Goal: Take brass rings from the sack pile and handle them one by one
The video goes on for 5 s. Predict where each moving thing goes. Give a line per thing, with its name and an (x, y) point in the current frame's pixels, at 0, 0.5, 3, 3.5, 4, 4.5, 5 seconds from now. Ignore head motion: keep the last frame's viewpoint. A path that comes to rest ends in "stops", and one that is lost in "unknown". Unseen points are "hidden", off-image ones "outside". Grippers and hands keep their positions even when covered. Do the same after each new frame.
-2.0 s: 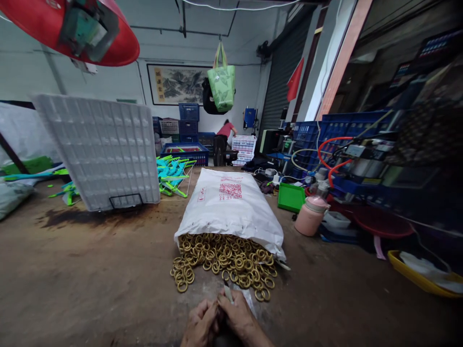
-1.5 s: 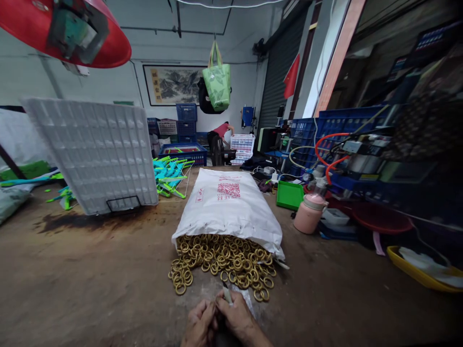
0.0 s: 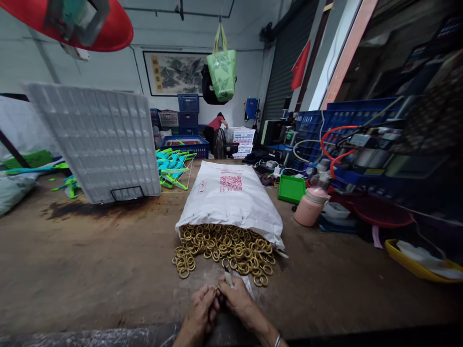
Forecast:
small trimming knife: (229, 279) (228, 276) hidden (226, 280) (225, 281) (227, 277) (221, 292)

